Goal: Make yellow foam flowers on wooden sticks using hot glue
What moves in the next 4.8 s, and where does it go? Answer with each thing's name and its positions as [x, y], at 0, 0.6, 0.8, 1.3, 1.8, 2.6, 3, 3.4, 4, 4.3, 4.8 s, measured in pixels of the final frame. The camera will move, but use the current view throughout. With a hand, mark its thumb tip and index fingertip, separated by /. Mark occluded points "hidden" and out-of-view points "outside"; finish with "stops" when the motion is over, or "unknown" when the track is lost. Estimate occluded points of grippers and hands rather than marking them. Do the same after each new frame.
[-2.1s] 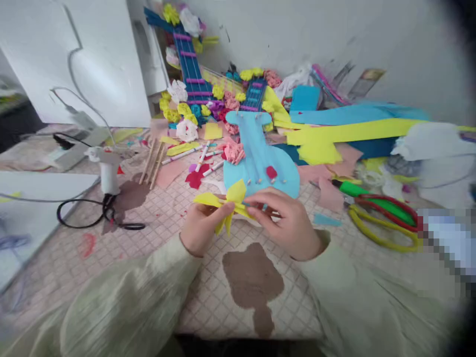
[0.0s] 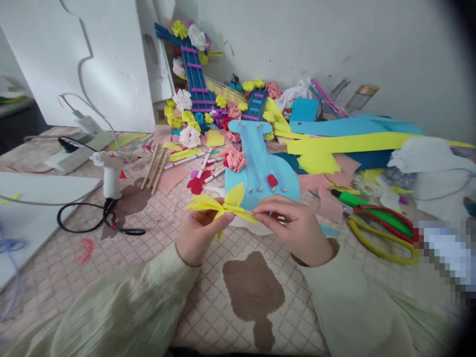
yellow foam flower: [225, 208] [224, 206] [223, 205] [223, 204] [241, 216] [234, 217] [253, 214] [246, 217] [242, 224] [243, 228] [244, 232]
wooden stick: [252, 212] [254, 211] [255, 210] [267, 207] [277, 194] [256, 192] [272, 191] [265, 193] [247, 210] stops
left hand: [234, 215]/[227, 206] [232, 209]/[227, 202] [232, 209]/[224, 202] [228, 207]/[221, 201] [245, 226]/[238, 209] [220, 199]/[229, 191] [251, 201]/[247, 210] [245, 208]/[243, 217] [241, 218]/[248, 210] [242, 218]/[248, 216] [244, 219]/[251, 215]
right hand: [259, 215]/[255, 216] [263, 213]/[253, 214] [263, 212]/[255, 215] [276, 210]/[269, 210] [251, 218]/[250, 209] [241, 211]/[243, 205] [260, 212]/[256, 201] [258, 203]/[249, 197] [255, 211]/[250, 202] [255, 213]/[248, 205] [255, 213]/[242, 212]

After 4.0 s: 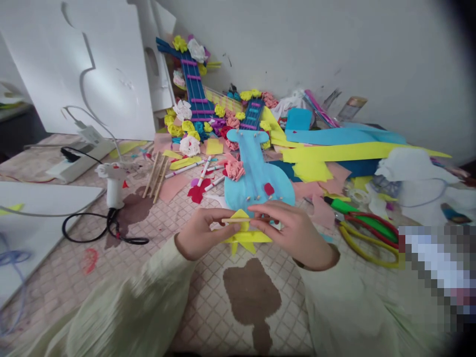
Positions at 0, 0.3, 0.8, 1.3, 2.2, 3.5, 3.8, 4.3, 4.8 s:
yellow foam flower: [242, 234] [243, 237] [244, 242] [243, 240] [245, 243] [244, 242] [243, 241] [241, 239] [240, 235]
left hand: [240, 228]/[247, 220] [242, 228]/[247, 226] [243, 229]/[250, 225] [242, 228]/[247, 224] [240, 229]/[244, 225] [246, 230]/[248, 230] [243, 230]/[247, 227] [242, 228]/[244, 224] [240, 228]/[242, 223]
right hand: [254, 222]/[248, 213] [254, 223]/[247, 216] [253, 225]/[241, 223] [253, 224]/[241, 222] [249, 226]/[245, 228] [249, 227]/[249, 228] [249, 225]/[242, 224] [250, 224]/[244, 230] [250, 227]/[243, 230]

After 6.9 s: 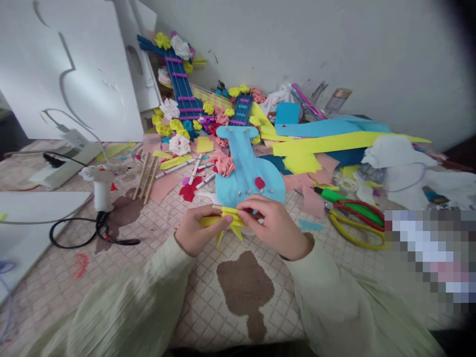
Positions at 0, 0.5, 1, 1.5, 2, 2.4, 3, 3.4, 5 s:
wooden stick: [237, 211] [240, 207] [244, 209] [247, 207] [247, 210] [245, 211] [244, 211] [244, 211] [248, 211]
white hot glue gun: [102, 187] [102, 187] [102, 187] [56, 189] [170, 284] [206, 272] [208, 268] [206, 266] [109, 210]
left hand: [231, 218]/[232, 218] [218, 215]/[216, 203] [106, 194]/[88, 198] [85, 203]/[81, 208] [168, 274]/[175, 254] [163, 278]/[192, 255] [171, 273]/[192, 256] [168, 273]/[188, 258] [132, 219]/[127, 214]

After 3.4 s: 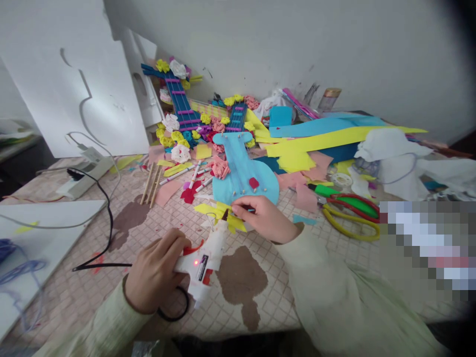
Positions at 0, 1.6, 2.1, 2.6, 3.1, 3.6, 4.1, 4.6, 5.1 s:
yellow foam flower: [219, 214] [224, 214] [223, 213] [222, 217] [224, 217] [218, 219] [217, 219] [213, 217] [208, 216]
wooden stick: [234, 207] [239, 207] [237, 205] [237, 208] [241, 208] [233, 211] [231, 212] [229, 213] [224, 212]
white hot glue gun: [204, 260] [119, 212] [103, 196] [108, 202] stops
left hand: [169, 265]/[187, 252] [138, 219]/[135, 215] [121, 199]/[112, 217] [139, 233]/[137, 214] [225, 225]/[226, 209] [221, 223]/[222, 215] [219, 222]/[216, 214] [218, 221]/[217, 217] [215, 218]/[216, 214]
right hand: [234, 209]/[231, 216] [235, 207]/[232, 211] [236, 206]/[232, 210] [234, 210]/[233, 217] [237, 208]/[234, 218] [231, 212]/[228, 216] [230, 214]/[228, 215] [229, 215]/[226, 215] [233, 214]/[221, 213]

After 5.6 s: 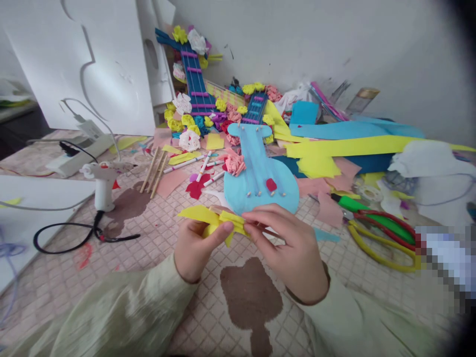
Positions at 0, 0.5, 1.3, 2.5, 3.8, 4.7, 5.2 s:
yellow foam flower: [219, 220] [211, 212] [236, 229] [245, 242] [227, 225] [242, 192] [240, 226]
wooden stick: [246, 220] [251, 215] [263, 216] [260, 216] [263, 230] [290, 246] [311, 258]
left hand: [230, 224]/[231, 218] [218, 212]/[215, 207] [241, 237]/[240, 220] [237, 255]/[245, 220] [229, 234]/[231, 219] [244, 194]/[239, 173] [239, 233]/[243, 218]
right hand: [253, 226]/[243, 221] [257, 220]/[250, 216] [252, 224]/[248, 227] [252, 244]/[248, 231] [235, 244]/[231, 214] [244, 192]/[241, 172] [244, 244]/[240, 221]

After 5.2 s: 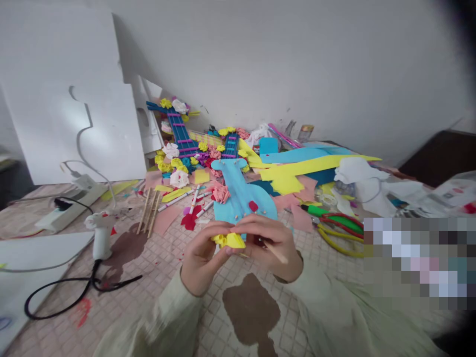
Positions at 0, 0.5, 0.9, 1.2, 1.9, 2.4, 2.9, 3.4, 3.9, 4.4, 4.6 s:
yellow foam flower: [230, 241] [230, 242] [220, 239] [201, 251] [211, 279] [228, 253] [231, 247] [232, 247] [238, 249] [236, 247] [234, 249]
wooden stick: [273, 250] [277, 251] [262, 242] [257, 256] [247, 262] [271, 250] [277, 255] [279, 255] [283, 262] [284, 257] [283, 256]
left hand: [231, 248]/[232, 235] [234, 248]/[233, 235] [216, 240]/[214, 224] [205, 245]/[205, 221] [231, 267]/[230, 272] [239, 262]/[237, 244] [236, 257]/[237, 240] [236, 256]/[238, 238] [241, 259]/[244, 242] [238, 258]/[241, 242] [240, 262]/[243, 244]
right hand: [234, 252]/[228, 236] [235, 250]/[234, 238] [235, 241]/[234, 234] [235, 238]/[233, 237] [235, 239]/[232, 239] [237, 257]/[231, 243] [240, 245]/[234, 240] [241, 248]/[236, 241] [245, 259]/[238, 244] [242, 256]/[242, 244] [243, 253]/[240, 244]

